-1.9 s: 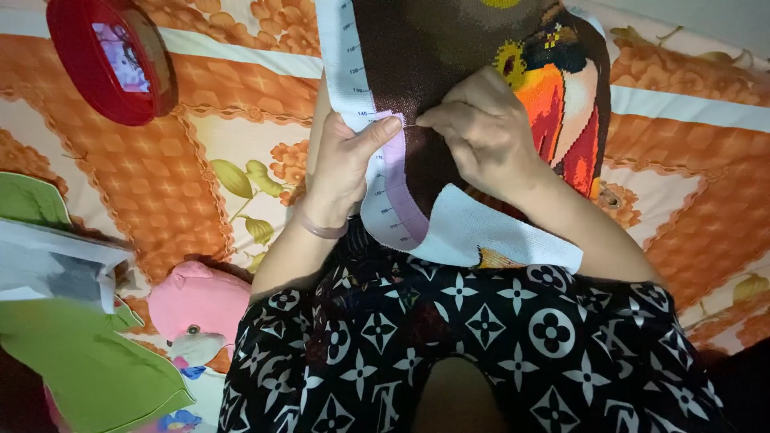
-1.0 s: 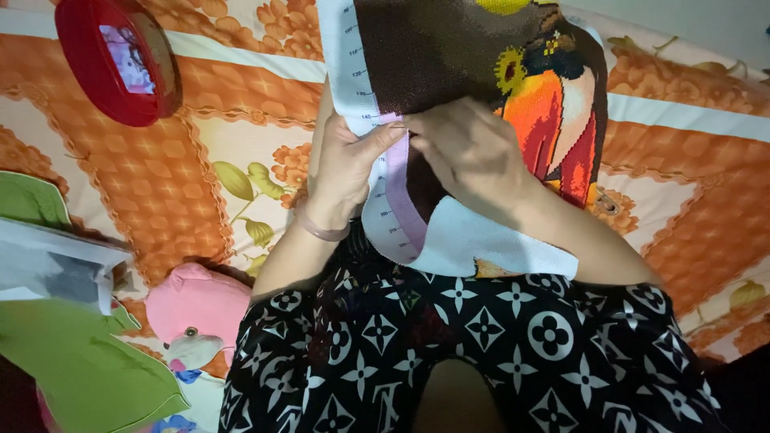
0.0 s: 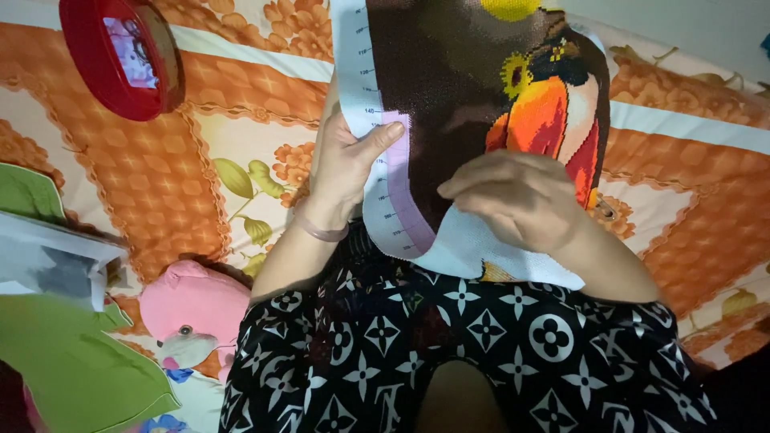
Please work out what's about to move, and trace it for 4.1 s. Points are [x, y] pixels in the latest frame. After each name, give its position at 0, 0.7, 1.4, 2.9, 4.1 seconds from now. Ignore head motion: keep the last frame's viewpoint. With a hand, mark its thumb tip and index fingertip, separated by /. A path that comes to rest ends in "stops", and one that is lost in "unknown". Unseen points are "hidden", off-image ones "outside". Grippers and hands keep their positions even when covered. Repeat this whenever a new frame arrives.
left hand: [408, 106]/[390, 103] [409, 112]/[382, 108] [408, 111]/[385, 105] [406, 128]/[399, 111] [398, 119]/[379, 85]
right hand: [465, 197]/[455, 202] [442, 128]/[426, 127] [440, 117]/[429, 118] [415, 130]/[411, 119] [438, 117]/[425, 112]

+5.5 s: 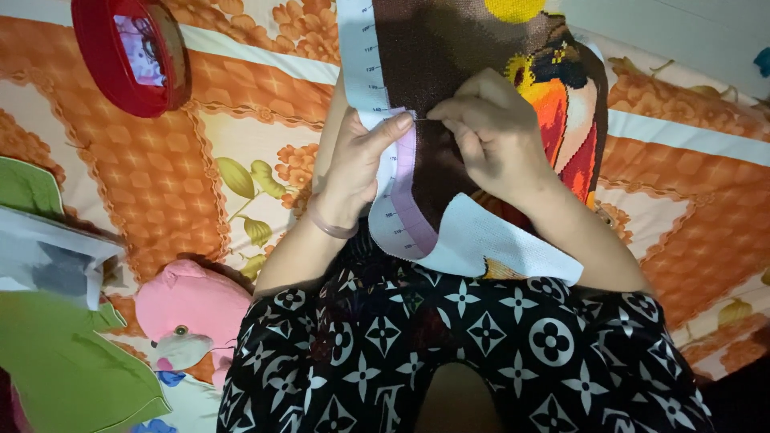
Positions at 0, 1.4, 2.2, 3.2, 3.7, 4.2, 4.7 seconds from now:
sewing needle with thread: [420, 119] hidden [437, 178] [412, 121] [417, 119] [420, 123] [426, 128]
left hand: [410, 120]/[402, 92] [406, 113]/[386, 102] [411, 114]/[384, 99] [410, 117]/[385, 102] [404, 117]/[390, 87] [409, 121]/[399, 88] [410, 115]/[396, 104]
right hand: [447, 109]/[435, 113] [438, 105]/[426, 125] [453, 161]/[440, 167] [436, 128]/[425, 123] [446, 106]/[432, 115] [453, 107]/[433, 117] [423, 120]/[405, 119]

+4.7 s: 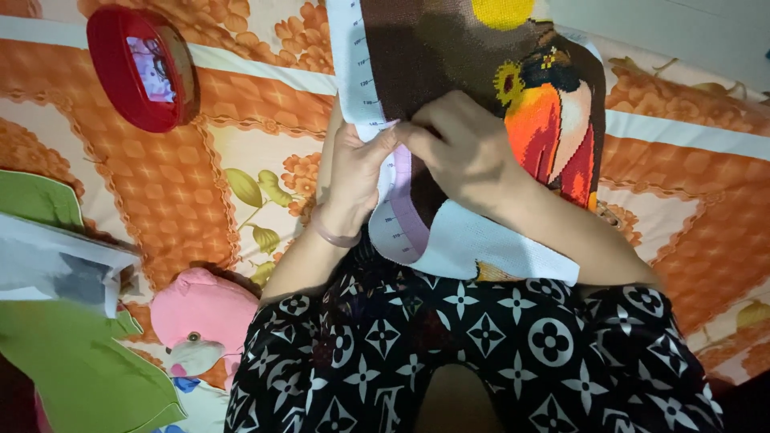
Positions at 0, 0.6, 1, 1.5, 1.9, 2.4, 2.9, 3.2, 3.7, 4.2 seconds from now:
left hand: [406, 122]/[392, 111] [402, 120]/[376, 108] [402, 126]/[378, 109] [407, 120]/[383, 109] [410, 116]/[389, 115] [411, 116]/[393, 112] [399, 118]/[381, 112] [401, 124]/[379, 116] stops
right hand: [417, 126]/[400, 126] [440, 122]/[434, 128] [441, 132]/[424, 128] [434, 113]/[425, 121] [443, 117]/[425, 123] [439, 120]/[427, 123] [404, 120]/[401, 112] [458, 132]/[439, 158] [444, 126]/[428, 127] [436, 129]/[421, 126]

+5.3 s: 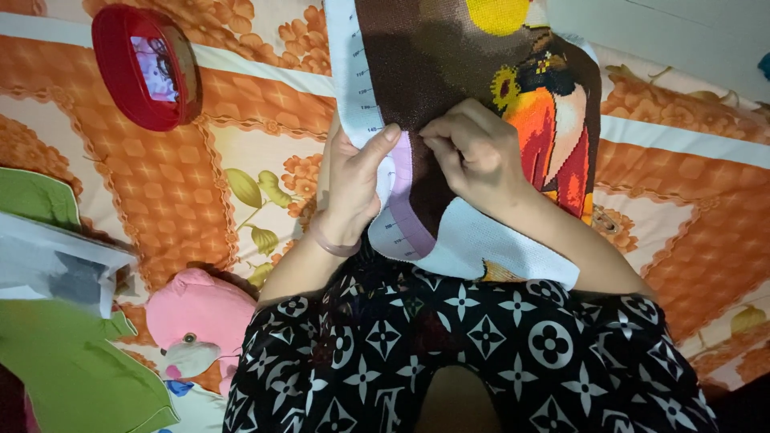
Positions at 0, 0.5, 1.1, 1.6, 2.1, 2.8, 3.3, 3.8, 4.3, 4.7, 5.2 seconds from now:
left hand: [401, 118]/[378, 120] [401, 140]/[382, 135] [394, 134]/[380, 123] [393, 137]/[379, 123] [393, 135]/[381, 123] [404, 124]/[379, 119] [407, 122]/[385, 116] [409, 128]/[389, 118] [407, 119]/[385, 111] [404, 122]/[379, 113] [405, 133]/[381, 120]
right hand: [429, 130]/[425, 132] [397, 127]/[404, 121] [453, 85]/[448, 90] [472, 93]/[467, 96] [442, 125]/[422, 130] [429, 122]/[426, 125] [443, 119]/[430, 127] [428, 122]/[427, 126] [439, 119]/[431, 127] [451, 130]/[442, 142] [444, 133]/[435, 140]

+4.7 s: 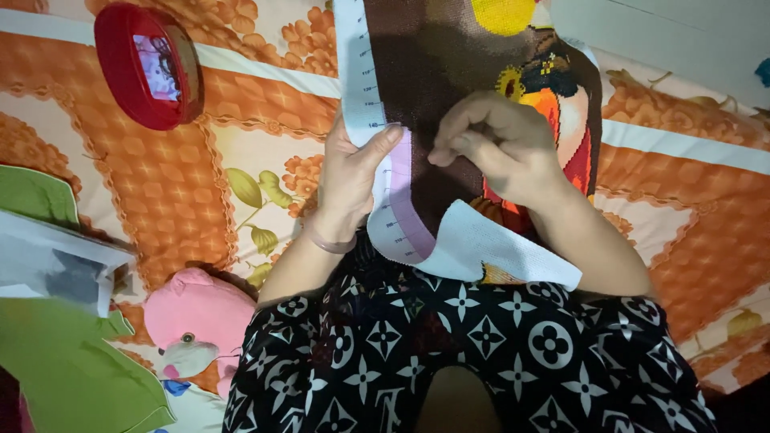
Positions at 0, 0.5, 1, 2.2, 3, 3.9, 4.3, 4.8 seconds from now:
right hand: [451, 132]/[441, 144] [444, 135]/[435, 142] [437, 132]/[425, 134] [434, 132]/[425, 130] [441, 122]/[432, 126] [446, 158]/[434, 165] [455, 169]/[440, 177] [443, 147]/[429, 148]

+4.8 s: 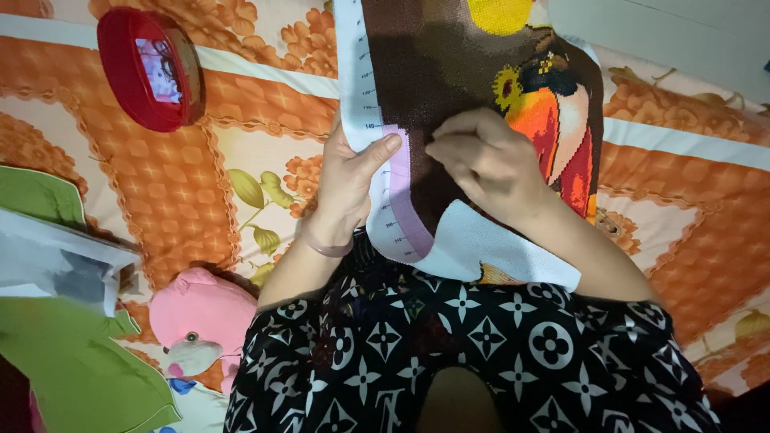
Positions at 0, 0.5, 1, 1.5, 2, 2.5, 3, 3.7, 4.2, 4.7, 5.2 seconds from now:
left hand: [410, 132]/[386, 121] [408, 134]/[379, 123] [409, 135]/[381, 128] [408, 118]/[387, 114] [410, 127]/[395, 116] [413, 131]/[395, 113] [396, 122]/[382, 107] [409, 134]/[385, 124] stops
right hand: [442, 146]/[428, 148] [441, 135]/[420, 133] [432, 136]/[422, 138] [437, 123]/[429, 130] [444, 125]/[432, 131] [436, 126]/[430, 131] [432, 136]/[423, 154] [436, 133]/[422, 135] [430, 136]/[425, 131] [444, 127]/[432, 134] [426, 131]/[404, 137]

